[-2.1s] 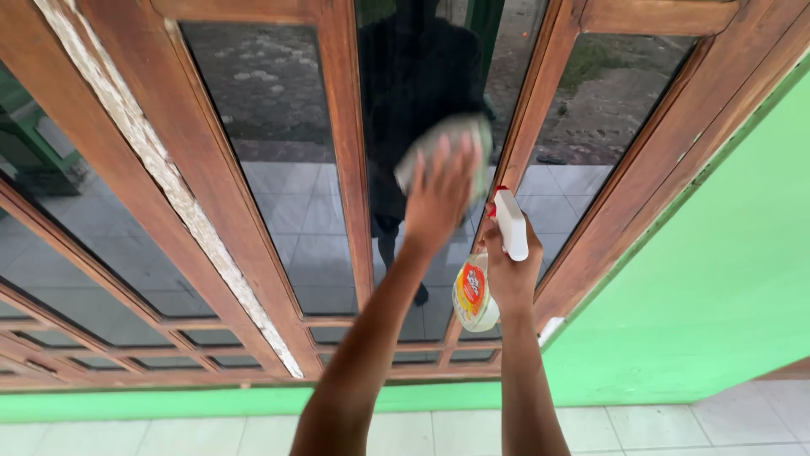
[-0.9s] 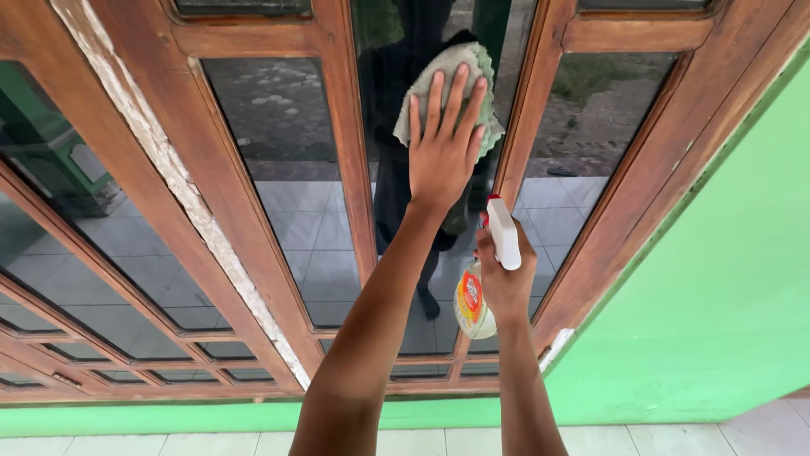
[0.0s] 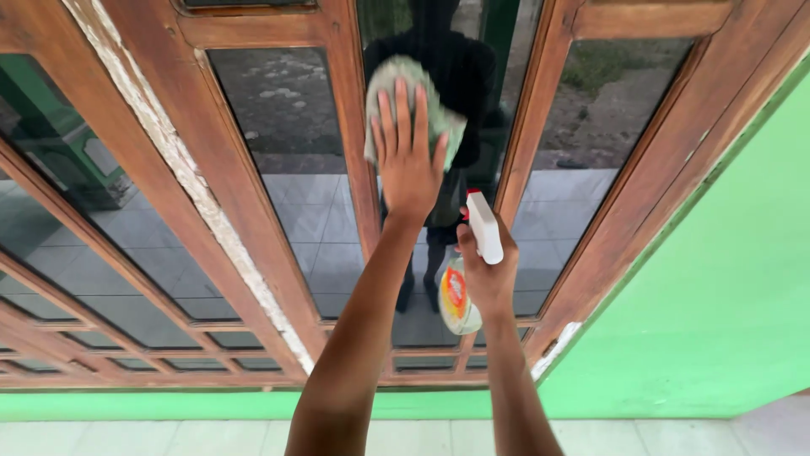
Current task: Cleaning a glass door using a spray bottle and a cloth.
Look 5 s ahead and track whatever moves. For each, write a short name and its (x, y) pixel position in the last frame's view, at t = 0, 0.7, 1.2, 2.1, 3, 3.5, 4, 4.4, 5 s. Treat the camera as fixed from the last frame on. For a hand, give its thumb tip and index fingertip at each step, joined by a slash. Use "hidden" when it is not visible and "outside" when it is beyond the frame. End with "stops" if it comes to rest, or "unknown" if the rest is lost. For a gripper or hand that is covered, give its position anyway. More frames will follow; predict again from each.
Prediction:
grey-green cloth: (410, 111) (432, 179) (418, 114) (462, 169) (270, 154) (289, 203) (305, 242) (288, 243) (291, 158)
clear spray bottle with white and red trigger: (468, 269) (469, 267) (463, 249) (493, 252) (384, 277) (302, 274) (309, 272) (305, 262) (305, 263)
left hand: (444, 132)/(419, 88) (453, 201)/(463, 168) (450, 149)/(450, 103) (481, 183)/(492, 147) (297, 185)/(290, 145) (309, 216)/(296, 184) (327, 253)/(330, 227) (314, 240)/(302, 213) (322, 182)/(320, 145)
right hand: (463, 229)/(467, 208) (474, 224)/(477, 212) (463, 203)/(467, 188) (497, 205)/(502, 185) (375, 237)/(381, 214) (303, 228)/(311, 212) (309, 229)/(315, 218) (304, 227)/(306, 210) (306, 226)/(311, 212)

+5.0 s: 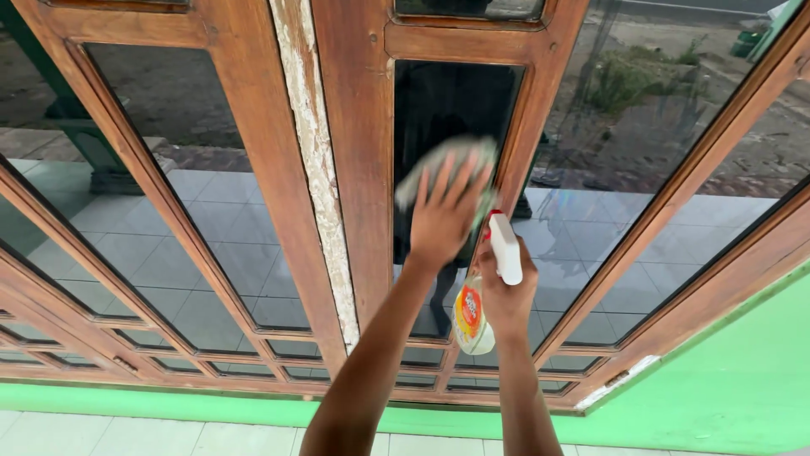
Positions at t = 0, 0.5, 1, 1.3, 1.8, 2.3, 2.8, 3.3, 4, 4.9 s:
grey-green cloth: (447, 177) (463, 132) (437, 130) (439, 199) (425, 230) (419, 233) (421, 230) (424, 223) (332, 195) (251, 199)
clear spray bottle with white and red trigger: (482, 289) (483, 289) (479, 284) (477, 288) (484, 284) (482, 289) (476, 283) (482, 283) (425, 290) (275, 198)
left hand: (474, 203)/(486, 167) (484, 166)/(503, 124) (476, 151)/(467, 107) (464, 221)/(473, 188) (450, 240)/(451, 210) (441, 248)/(446, 220) (446, 243)/(444, 215) (449, 240)/(449, 210) (324, 206)/(301, 169) (284, 206)/(281, 174)
right hand: (485, 250)/(487, 236) (485, 250)/(488, 234) (486, 246)/(489, 229) (483, 247)/(486, 238) (481, 243)/(486, 226) (487, 242)/(488, 232) (475, 243)/(480, 227) (482, 245)/(486, 229) (425, 247)/(433, 224) (259, 150)/(276, 129)

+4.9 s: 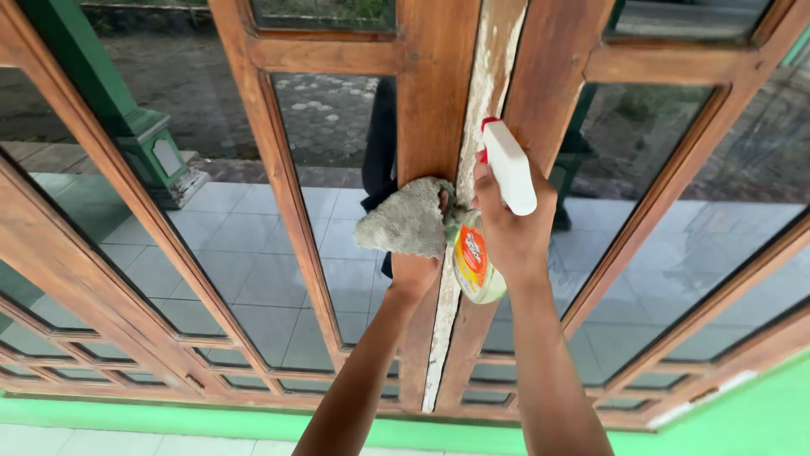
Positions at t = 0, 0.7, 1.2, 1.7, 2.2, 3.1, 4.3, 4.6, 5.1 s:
grey-green cloth: (409, 219) (459, 152) (472, 109) (520, 99) (526, 58) (458, 256) (435, 207) (407, 283) (410, 217)
clear spray bottle with white and red trigger: (487, 222) (528, 278) (551, 278) (547, 275) (541, 267) (542, 288) (529, 294) (482, 296) (504, 306)
left hand: (439, 226)/(444, 194) (514, 170)/(511, 126) (510, 138)/(501, 97) (558, 140)/(559, 98) (557, 98)/(535, 55) (522, 167)/(514, 121) (468, 201)/(438, 176) (446, 298)/(433, 269) (456, 228)/(440, 187)
right hand: (479, 174)/(488, 152) (547, 242)/(554, 220) (560, 237)/(571, 209) (560, 237)/(570, 212) (554, 234)/(564, 210) (549, 251)/(555, 227) (533, 257)/(537, 235) (471, 253)/(474, 235) (507, 269)/(508, 248)

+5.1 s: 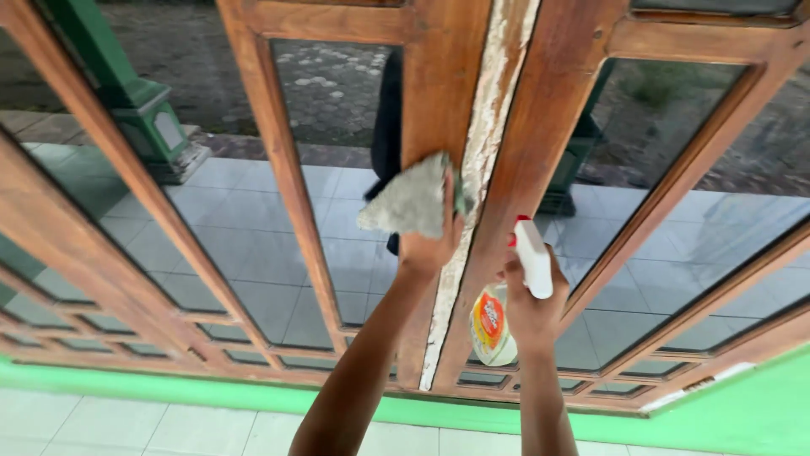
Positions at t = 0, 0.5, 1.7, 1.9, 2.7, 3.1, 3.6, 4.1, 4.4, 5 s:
grey-green cloth: (415, 199) (456, 198) (502, 204) (553, 37) (402, 181) (470, 64) (471, 4) outside outside outside
clear spray bottle with white and red trigger: (505, 298) (557, 299) (557, 289) (560, 293) (530, 303) (540, 299) (604, 103) (602, 193) (604, 190) (597, 173)
left hand: (462, 213)/(449, 170) (506, 219)/(480, 178) (538, 199)/(563, 169) (570, 111)/(572, 103) (447, 183)/(421, 140) (543, 74)/(533, 3) (543, 39)/outside outside outside (590, 1)/outside
right hand: (511, 260)/(514, 238) (568, 257)/(572, 238) (568, 250)/(577, 227) (572, 255)/(580, 235) (542, 259)/(548, 233) (555, 262)/(562, 235) outside (639, 101)/(656, 71) (626, 95)/(640, 62) (625, 67)/(627, 44)

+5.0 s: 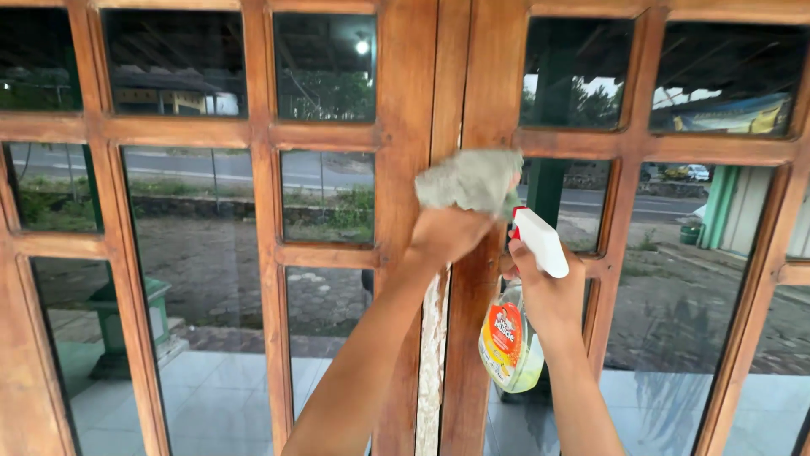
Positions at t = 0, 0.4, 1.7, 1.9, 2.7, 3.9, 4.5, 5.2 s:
grey-green cloth: (471, 181) (425, 282) (404, 408) (404, 417) outside outside outside (443, 300)
clear spray bottle with white and red trigger: (518, 310) (514, 393) (475, 455) outside outside outside outside (376, 385)
left hand: (490, 204)/(493, 162) (466, 288)/(454, 250) (434, 411)/(438, 383) (433, 421)/(430, 390) outside/(445, 442) outside/(407, 441) outside (393, 343)/(375, 338)
right hand: (516, 242)/(515, 228) (507, 342)/(510, 325) (473, 410)/(476, 385) (464, 418)/(474, 393) (493, 451)/(455, 395) (498, 427)/(482, 438) outside (411, 325)/(419, 293)

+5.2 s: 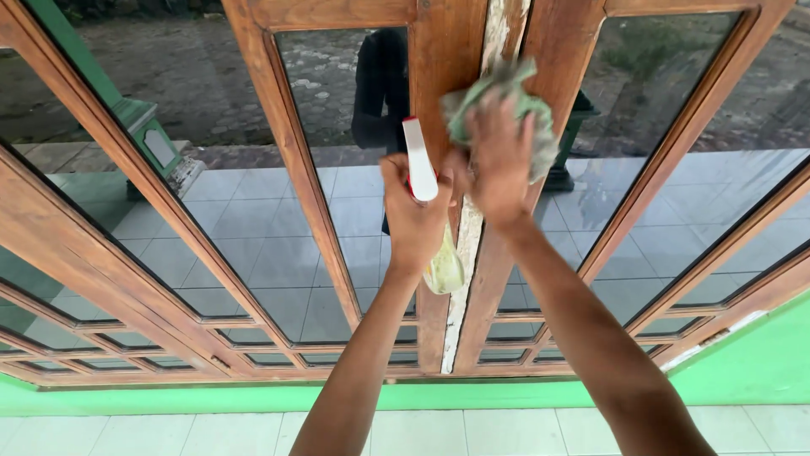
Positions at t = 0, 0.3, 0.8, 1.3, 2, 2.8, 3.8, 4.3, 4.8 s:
grey-green cloth: (501, 119) (502, 136) (445, 113) (257, 22) (299, 33) outside (764, 3) (796, 4) (771, 6)
clear spray bottle with white and red trigger: (433, 218) (425, 225) (380, 243) (260, 229) (216, 210) (438, 188) (551, 146) (567, 153) (586, 157)
left hand: (449, 171)/(425, 169) (447, 178)/(436, 157) (400, 201)/(394, 168) (278, 180)/(270, 143) (233, 157)/(237, 110) (467, 139)/(465, 95) (591, 82)/(605, 58) (622, 69)/(623, 63) (645, 58)/(633, 55)
right hand: (459, 153)/(471, 112) (483, 174)/(480, 145) (425, 159)/(441, 125) (262, 86)/(237, 16) (290, 108)/(305, 51) (489, 76)/outside (678, 56)/outside (705, 63)/outside (733, 65)/(744, 11)

